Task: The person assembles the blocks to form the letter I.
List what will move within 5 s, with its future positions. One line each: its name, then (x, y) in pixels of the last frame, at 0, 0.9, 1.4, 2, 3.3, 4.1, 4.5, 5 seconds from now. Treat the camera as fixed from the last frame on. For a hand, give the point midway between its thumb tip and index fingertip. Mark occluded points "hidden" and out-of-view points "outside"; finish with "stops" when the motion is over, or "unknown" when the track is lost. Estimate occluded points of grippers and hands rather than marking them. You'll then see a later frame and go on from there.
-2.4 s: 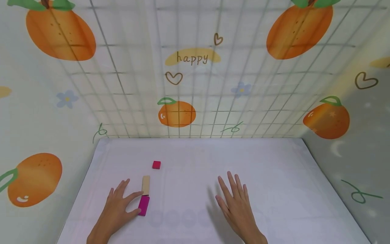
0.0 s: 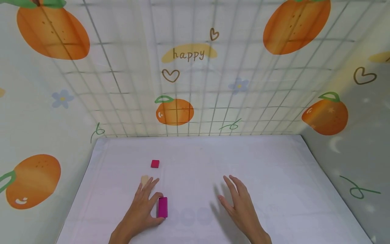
magenta rectangular block: (163, 207) (194, 210) (200, 213) hidden (201, 217) stops
left hand: (178, 204) (208, 207) (214, 210) unknown
right hand: (233, 183) (233, 185) (232, 186) (231, 188) (218, 205) (215, 212) stops

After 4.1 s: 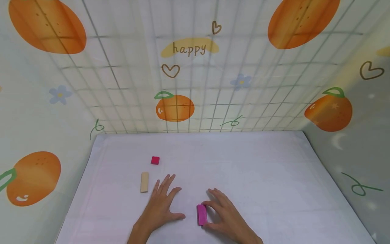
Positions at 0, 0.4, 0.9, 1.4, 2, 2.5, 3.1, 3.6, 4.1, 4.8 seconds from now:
natural wood rectangular block: (144, 182) (144, 182) (144, 182) (144, 182) (145, 182) (145, 182) (145, 181) (151, 182) (169, 178) (192, 189)
left hand: (196, 199) (176, 189) (160, 179) (157, 178) (159, 179) (159, 180) (160, 180) (166, 179) (183, 177) (206, 187)

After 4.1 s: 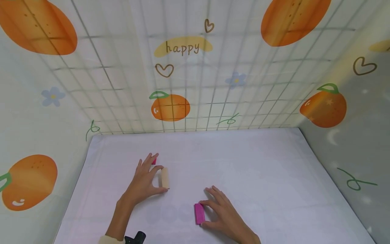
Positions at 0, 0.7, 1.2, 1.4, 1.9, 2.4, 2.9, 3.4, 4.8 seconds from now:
natural wood rectangular block: (165, 178) (189, 189) (193, 192) (194, 191) (193, 192) (194, 192) (196, 191) stops
left hand: (180, 176) (203, 186) (206, 190) (207, 190) (205, 188) (204, 188) (206, 188) (208, 188) (205, 185)

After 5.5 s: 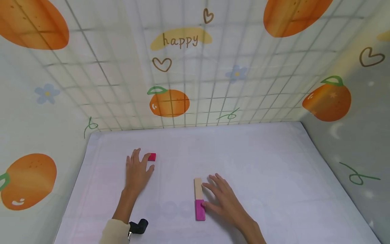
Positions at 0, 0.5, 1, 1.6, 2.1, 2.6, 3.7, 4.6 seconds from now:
small red cube: (152, 157) (152, 157) (152, 156) (152, 154) (162, 149) (177, 152) hidden (196, 171)
left hand: (165, 158) (163, 155) (163, 155) (164, 153) (173, 148) (187, 151) unknown

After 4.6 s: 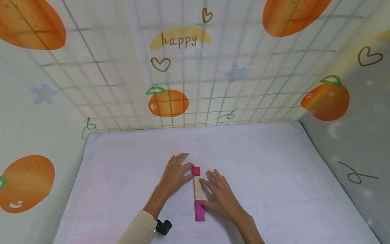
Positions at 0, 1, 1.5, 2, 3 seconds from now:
left hand: (206, 168) (206, 168) (202, 170) (203, 180) (210, 209)

